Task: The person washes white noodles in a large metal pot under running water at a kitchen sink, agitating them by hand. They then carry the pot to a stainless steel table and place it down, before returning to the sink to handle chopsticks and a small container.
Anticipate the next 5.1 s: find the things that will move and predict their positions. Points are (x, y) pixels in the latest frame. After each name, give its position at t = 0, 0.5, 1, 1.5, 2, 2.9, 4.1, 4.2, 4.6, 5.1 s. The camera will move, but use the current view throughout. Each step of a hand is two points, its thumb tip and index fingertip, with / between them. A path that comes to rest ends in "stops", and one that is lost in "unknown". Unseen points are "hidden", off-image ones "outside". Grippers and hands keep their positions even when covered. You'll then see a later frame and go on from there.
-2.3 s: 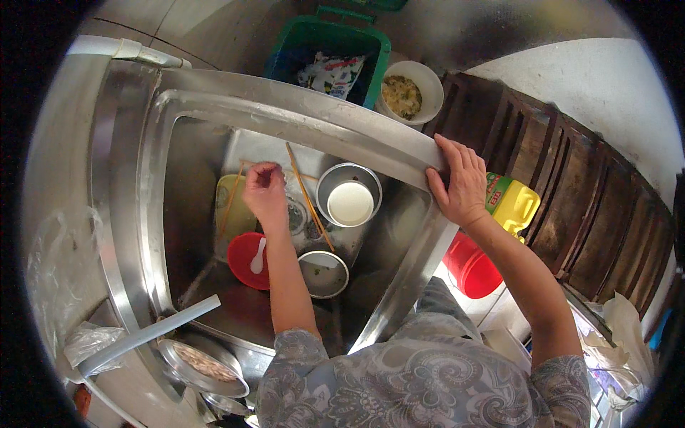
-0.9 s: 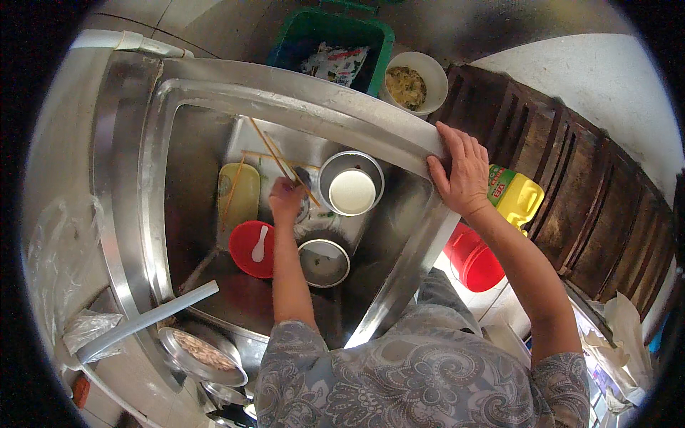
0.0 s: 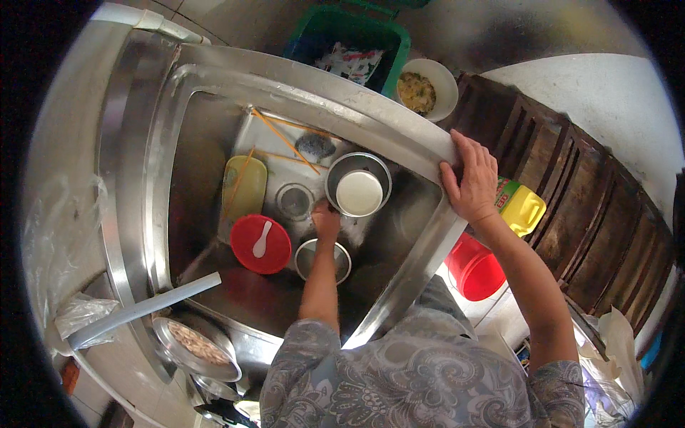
left hand: (333, 205)/(330, 199) (283, 88)/(275, 83) (274, 206)/(271, 202) (284, 187)/(273, 170) (297, 206)/(290, 196) (295, 207)/(290, 201) (300, 202)/(299, 194) (302, 201)/(300, 193) (301, 199)/(295, 191) (298, 211)/(281, 200)

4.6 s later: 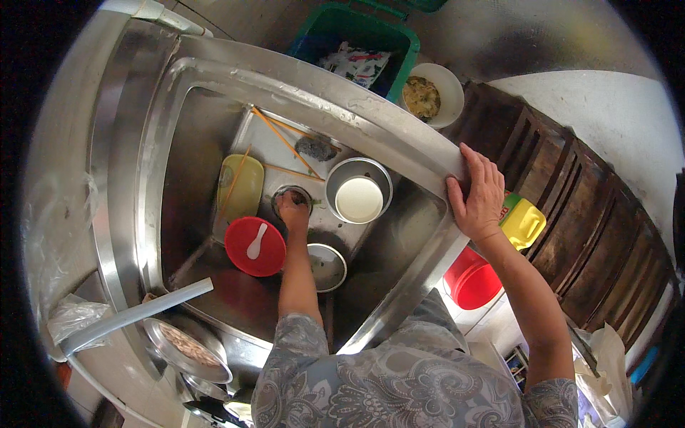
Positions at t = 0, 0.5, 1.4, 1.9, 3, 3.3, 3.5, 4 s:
clump of green vegetable scraps: hidden hidden hidden hidden hidden (291, 203) (287, 197) (360, 45)
left hand: (299, 201)/(293, 193) (295, 213)/(278, 201) (302, 206)/(295, 195) (300, 201)/(295, 195) (300, 201)/(294, 195) (295, 197)/(292, 196) (284, 187)/(277, 187) (301, 85)/(294, 78)

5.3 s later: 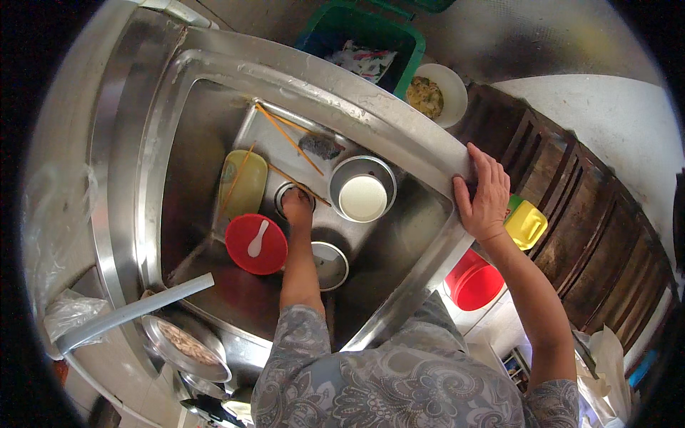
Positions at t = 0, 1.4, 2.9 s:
left hand: (300, 195)/(301, 194) (285, 188)/(282, 185) (361, 54)/(355, 41)

